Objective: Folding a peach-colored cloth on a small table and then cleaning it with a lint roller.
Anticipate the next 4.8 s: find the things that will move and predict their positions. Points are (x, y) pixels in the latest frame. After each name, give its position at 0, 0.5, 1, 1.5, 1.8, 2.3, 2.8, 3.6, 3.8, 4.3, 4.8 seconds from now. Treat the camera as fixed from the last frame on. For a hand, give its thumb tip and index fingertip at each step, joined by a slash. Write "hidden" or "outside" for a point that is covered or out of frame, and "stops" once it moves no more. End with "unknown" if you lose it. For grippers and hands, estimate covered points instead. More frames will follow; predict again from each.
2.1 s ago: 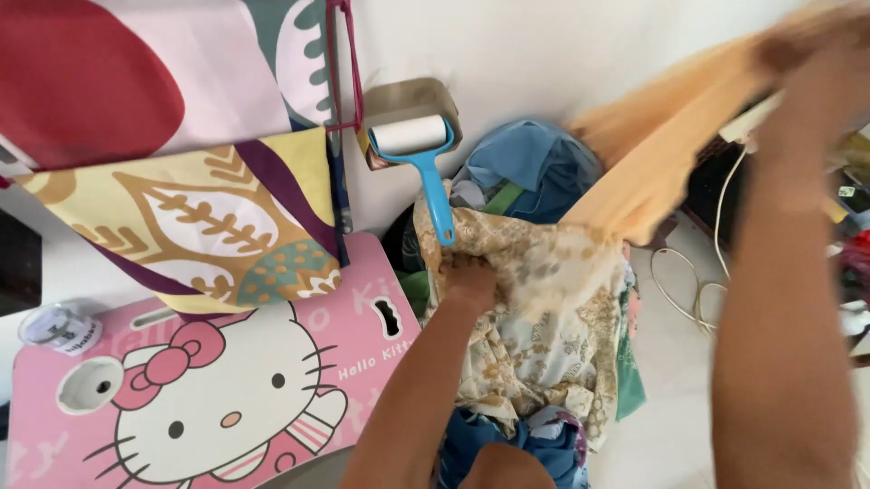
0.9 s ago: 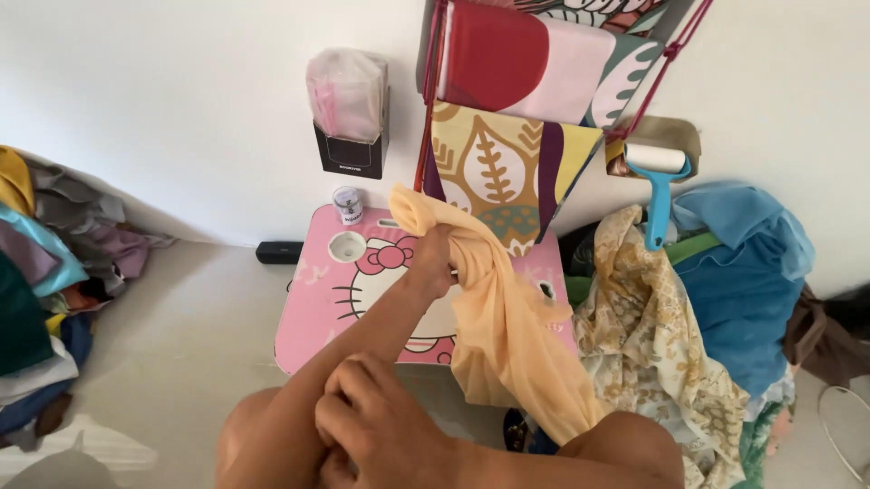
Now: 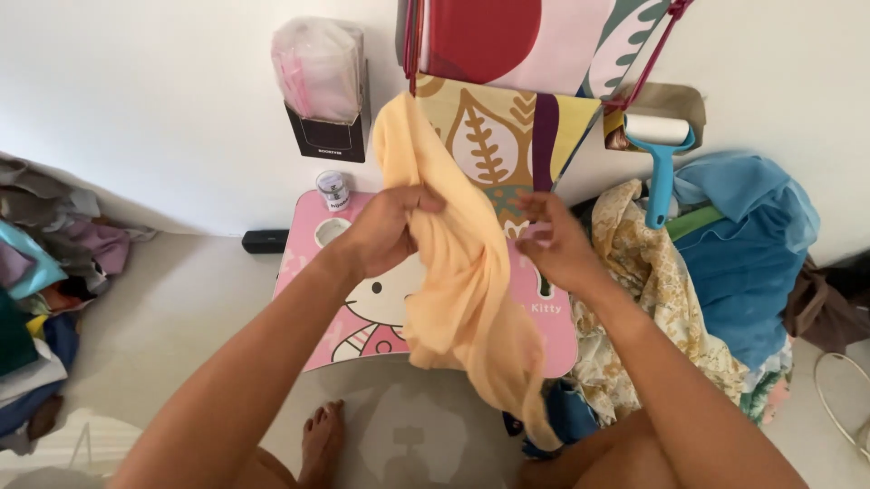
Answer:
peach-colored sheer cloth: (462, 272) (389, 311) (445, 346) (436, 310) (437, 344) (438, 327) (456, 301) (449, 297) (423, 290) (404, 306) (440, 367)
left hand: (436, 202)/(452, 196) (345, 227)/(357, 244) (477, 286)/(479, 274) (422, 215)/(420, 200) (496, 324)/(481, 265) (465, 271)/(466, 263) (447, 243)/(449, 240) (414, 221)/(433, 218) (356, 188)/(374, 190) (128, 167)/(141, 150) (493, 302)/(492, 259)
right hand: (515, 251)/(518, 204) (503, 256)/(499, 247) (481, 271)/(485, 260) (501, 260)/(506, 270) (501, 235)/(504, 247) (488, 268)/(481, 243) (495, 268)/(497, 268) (495, 303)/(500, 295) (511, 292)/(514, 280) (602, 295)/(599, 293) (504, 268)/(503, 264)

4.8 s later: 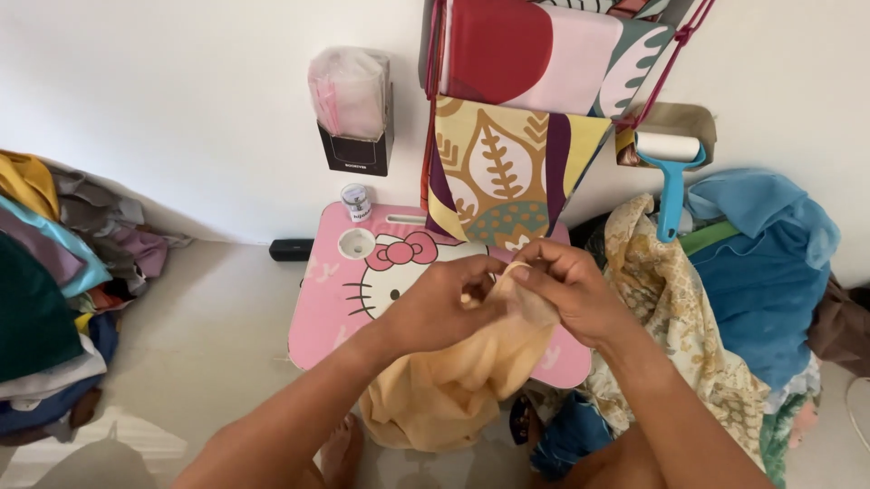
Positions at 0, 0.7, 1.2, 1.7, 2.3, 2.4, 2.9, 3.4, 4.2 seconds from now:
peach-colored sheer cloth: (455, 369) (426, 315) (425, 352) (417, 320) (388, 311) (396, 318) (437, 302) (443, 346) (452, 355)
left hand: (508, 306)/(506, 265) (346, 181)/(351, 186) (460, 255)/(469, 250) (373, 182)/(388, 186) (197, 177)/(202, 187) (223, 177)/(228, 186) (354, 206)/(359, 184) (429, 243)/(440, 213) (494, 295)/(491, 256)
right hand: (519, 274)/(517, 271) (533, 279)/(538, 284) (483, 307)/(493, 239) (478, 385)/(465, 363) (568, 296)/(570, 294) (578, 274)/(577, 272) (658, 228)/(661, 222) (493, 289)/(485, 280) (522, 272)/(528, 275)

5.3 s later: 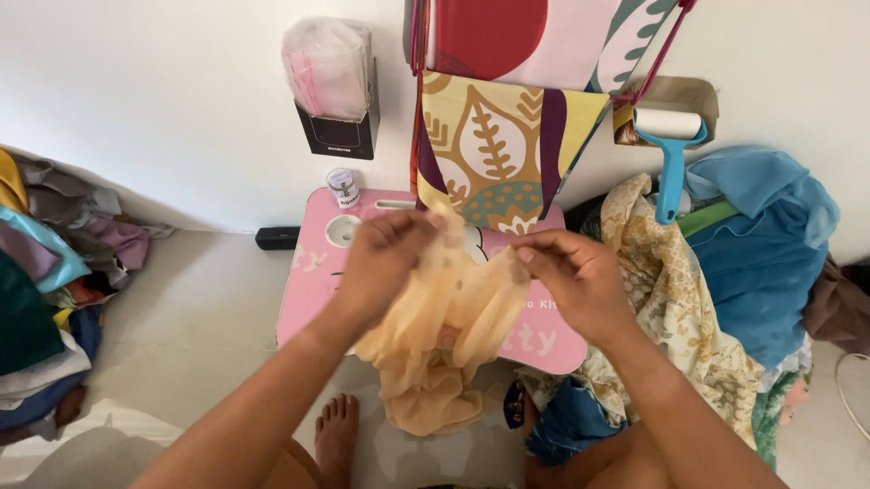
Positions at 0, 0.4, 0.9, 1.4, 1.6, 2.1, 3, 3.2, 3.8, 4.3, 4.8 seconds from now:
peach-colored sheer cloth: (438, 326) (436, 359) (437, 354) (434, 351) (446, 332) (472, 327) (443, 302) (440, 303) (444, 302) (446, 351) (431, 347)
left hand: (432, 223)/(441, 228) (487, 281)/(500, 246) (486, 280)/(487, 269) (491, 304)/(484, 306) (463, 314)/(434, 321) (339, 267)/(308, 269) (235, 218)/(225, 170) (220, 203)/(225, 183) (214, 201)/(214, 185) (422, 318)/(449, 264) (337, 269)/(353, 240)
right hand: (520, 256)/(516, 243) (498, 269)/(500, 266) (509, 284)/(507, 274) (523, 289)/(527, 280) (610, 257)/(618, 252) (706, 249)/(713, 242) (694, 236)/(705, 224) (689, 231)/(702, 210) (689, 240)/(699, 228) (495, 277)/(501, 257) (500, 261)/(507, 243)

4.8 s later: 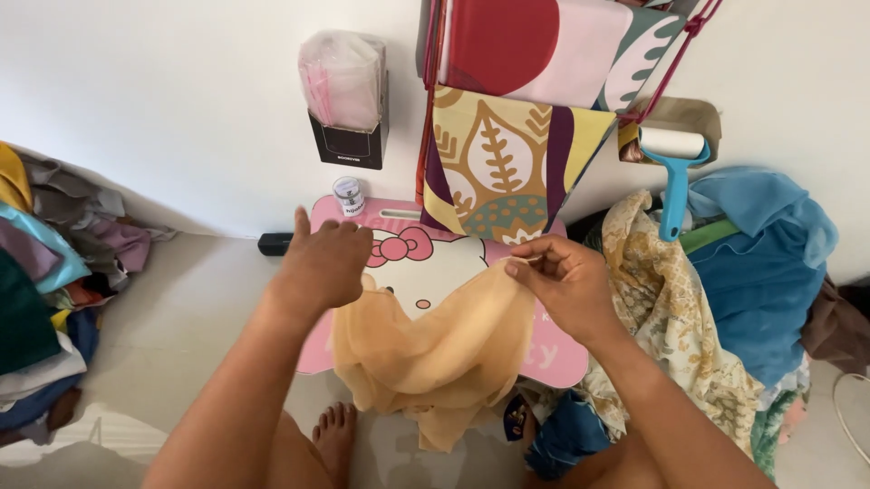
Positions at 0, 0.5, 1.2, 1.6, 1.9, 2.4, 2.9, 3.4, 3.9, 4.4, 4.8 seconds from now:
peach-colored sheer cloth: (435, 353) (431, 330) (429, 353) (434, 351) (433, 351) (431, 347) (432, 333) (438, 329) (415, 346) (440, 366) (436, 366)
left hand: (343, 274)/(359, 245) (311, 248)/(332, 260) (499, 285)/(499, 267) (486, 269)/(487, 265) (482, 271)/(484, 268) (475, 251)/(480, 246) (454, 208)/(465, 198) (233, 121)/(239, 115) (413, 191)/(424, 182) (479, 238)/(492, 232) (479, 232)/(491, 226)
right hand: (506, 269)/(513, 251) (549, 238)/(561, 226) (485, 280)/(497, 248) (483, 280)/(499, 254) (485, 280)/(501, 252) (479, 300)/(494, 271) (479, 335)/(477, 324) (549, 353)/(545, 337) (513, 329)/(506, 299) (487, 281)/(495, 273) (482, 281)/(493, 268)

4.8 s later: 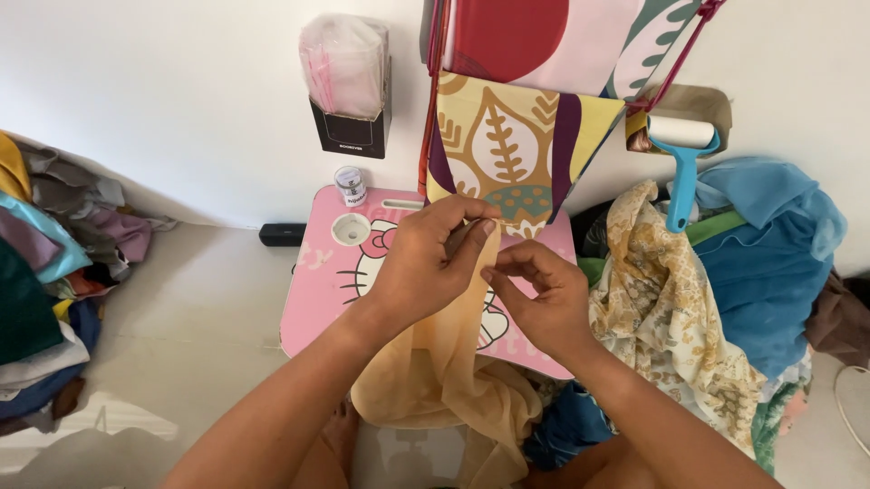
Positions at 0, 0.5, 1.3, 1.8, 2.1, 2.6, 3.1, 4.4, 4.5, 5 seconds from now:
peach-colored sheer cloth: (438, 360) (438, 360) (434, 335) (434, 339) (434, 339) (432, 340) (431, 340) (402, 312) (393, 310) (390, 322)
left hand: (482, 223)/(495, 217) (484, 222)/(498, 217) (434, 192)/(448, 182) (443, 190)/(457, 182) (443, 192)/(458, 184) (439, 193)/(454, 186) (436, 191)/(449, 182) (282, 140)/(288, 130) (260, 137)/(266, 131) (290, 141)/(295, 130)
right hand: (485, 273)/(496, 260) (484, 277)/(479, 271) (495, 277)/(504, 272) (486, 288)/(483, 275) (486, 281)/(467, 277) (481, 276)/(474, 256) (471, 286)/(482, 267) (494, 317)/(499, 322) (497, 313)/(499, 318) (462, 336)/(459, 331)

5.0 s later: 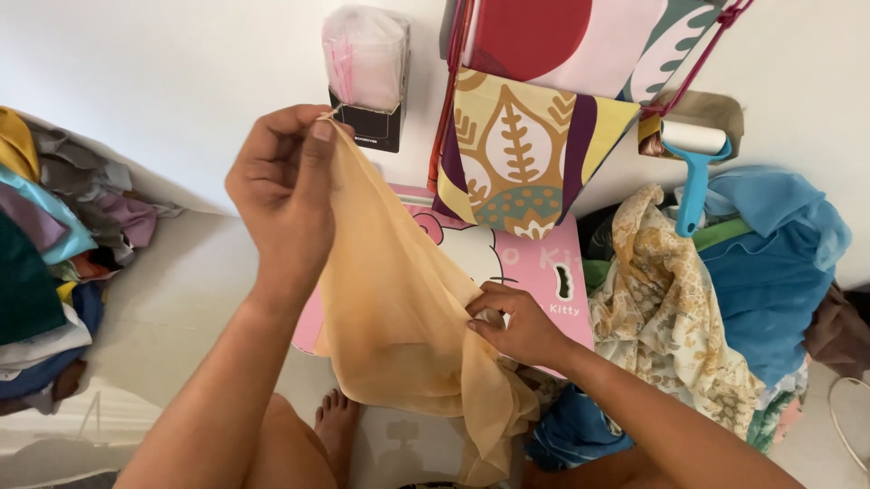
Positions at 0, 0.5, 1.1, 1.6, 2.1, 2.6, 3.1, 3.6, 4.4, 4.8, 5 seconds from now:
peach-colored sheer cloth: (405, 310) (413, 326) (437, 352) (429, 336) (418, 322) (405, 295) (381, 287) (397, 281) (396, 275) (417, 311) (485, 334)
left hand: (321, 123)/(325, 112) (396, 138)/(401, 123) (472, 173)/(482, 163) (443, 161)/(452, 149) (410, 149)/(418, 135) (289, 111)/(291, 102) (155, 94)/(153, 87) (156, 94)/(158, 88) (138, 102)/(142, 98) (273, 132)/(281, 127) (500, 286)/(496, 225)
right hand: (471, 328)/(468, 323) (442, 338)/(452, 322) (435, 293)/(464, 293) (452, 302)/(464, 305) (462, 323)/(474, 324) (504, 306)/(496, 306) (516, 320)/(512, 326) (549, 296)/(540, 292) (561, 282)/(559, 271) (563, 273)/(559, 261) (540, 276)/(543, 262)

